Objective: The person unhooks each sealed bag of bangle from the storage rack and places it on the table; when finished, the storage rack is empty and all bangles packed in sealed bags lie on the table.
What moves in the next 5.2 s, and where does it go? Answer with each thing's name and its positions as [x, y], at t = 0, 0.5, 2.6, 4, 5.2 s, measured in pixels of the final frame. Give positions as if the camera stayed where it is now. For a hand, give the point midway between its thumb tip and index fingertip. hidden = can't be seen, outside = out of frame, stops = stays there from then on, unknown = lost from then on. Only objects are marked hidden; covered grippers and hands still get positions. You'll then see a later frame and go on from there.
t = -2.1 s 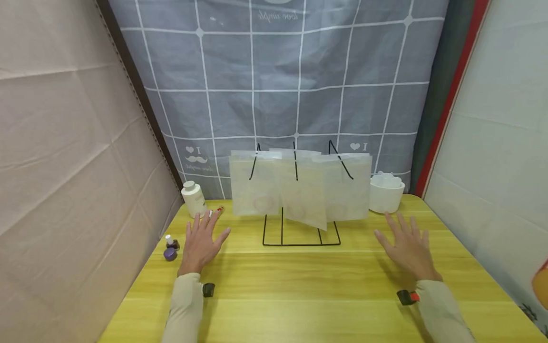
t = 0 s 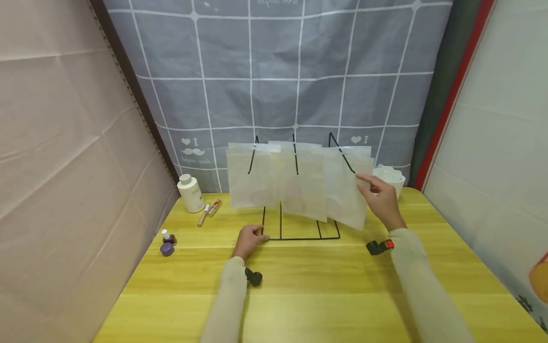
sealed bag with pink bangle: [345, 191] [349, 196] [462, 290] [474, 301] [474, 301]
right hand: [360, 181] [365, 186] [468, 274] [367, 181] [362, 184]

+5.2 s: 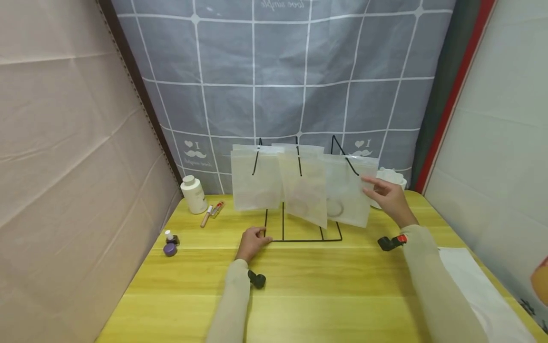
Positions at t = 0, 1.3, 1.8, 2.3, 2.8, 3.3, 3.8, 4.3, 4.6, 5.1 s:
sealed bag with dark bangle: [348, 190] [381, 218] [400, 286] stops
right hand: [364, 185] [403, 219] [415, 260] [414, 267] [416, 271] [413, 255] [334, 208] [313, 187] [314, 186] [315, 192]

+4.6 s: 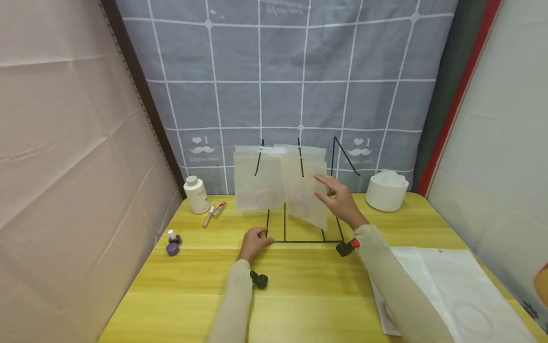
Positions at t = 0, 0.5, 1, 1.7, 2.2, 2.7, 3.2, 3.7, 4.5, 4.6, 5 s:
sealed bag with mauve bangle: [306, 191] [306, 197] [307, 211] [337, 251] [350, 283] [349, 283] [351, 279] [356, 277] stops
right hand: [316, 185] [318, 191] [322, 201] [356, 234] [362, 262] [360, 266] [361, 267] [357, 251] [318, 173] stops

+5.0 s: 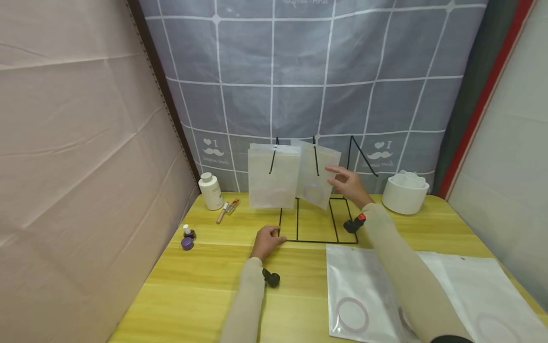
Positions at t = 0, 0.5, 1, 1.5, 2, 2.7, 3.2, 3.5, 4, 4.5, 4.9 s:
sealed bag with blue bangle: [317, 175] [319, 185] [322, 205] [329, 207] [331, 254] [308, 289] [303, 288] stops
left hand: [284, 234] [284, 235] [284, 234] [284, 234] [283, 234] [281, 233] [282, 233] [281, 233] [281, 233] [282, 233] [260, 206]
right hand: [327, 173] [330, 182] [338, 197] [344, 204] [353, 235] [323, 268] [319, 268] [332, 253] [355, 237] stops

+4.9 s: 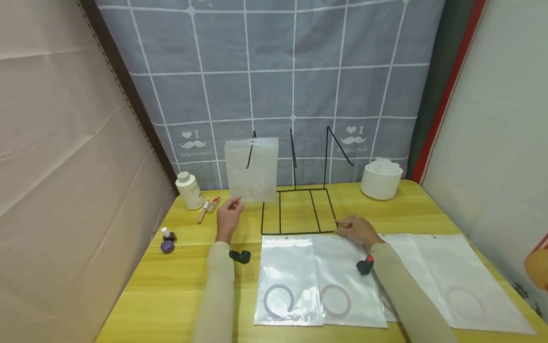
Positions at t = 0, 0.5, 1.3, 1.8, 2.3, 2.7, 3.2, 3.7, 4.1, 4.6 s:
sealed bag with pale pink bangle: [252, 171] [252, 171] [255, 185] [254, 195] [248, 205] [243, 236] [240, 276] stops
left hand: [241, 202] [231, 168] [238, 170] [235, 180] [225, 193] [220, 219] [222, 254] [223, 257] [224, 260] [222, 223]

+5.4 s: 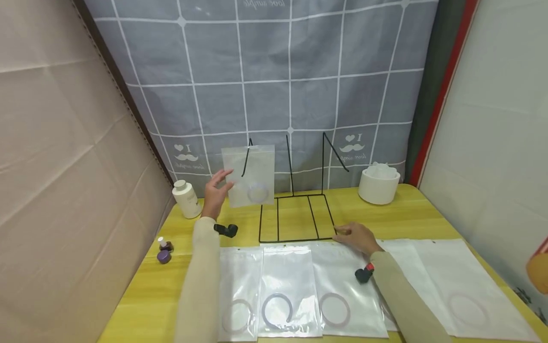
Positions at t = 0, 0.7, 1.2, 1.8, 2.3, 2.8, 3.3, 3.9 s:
sealed bag with lavender bangle: [249, 176] [254, 178] [242, 195] [233, 212] [213, 189] [191, 204] [177, 280] [174, 284]
left hand: [231, 176] [236, 172] [230, 181] [224, 191] [217, 196] [180, 222] [174, 266] [174, 274]

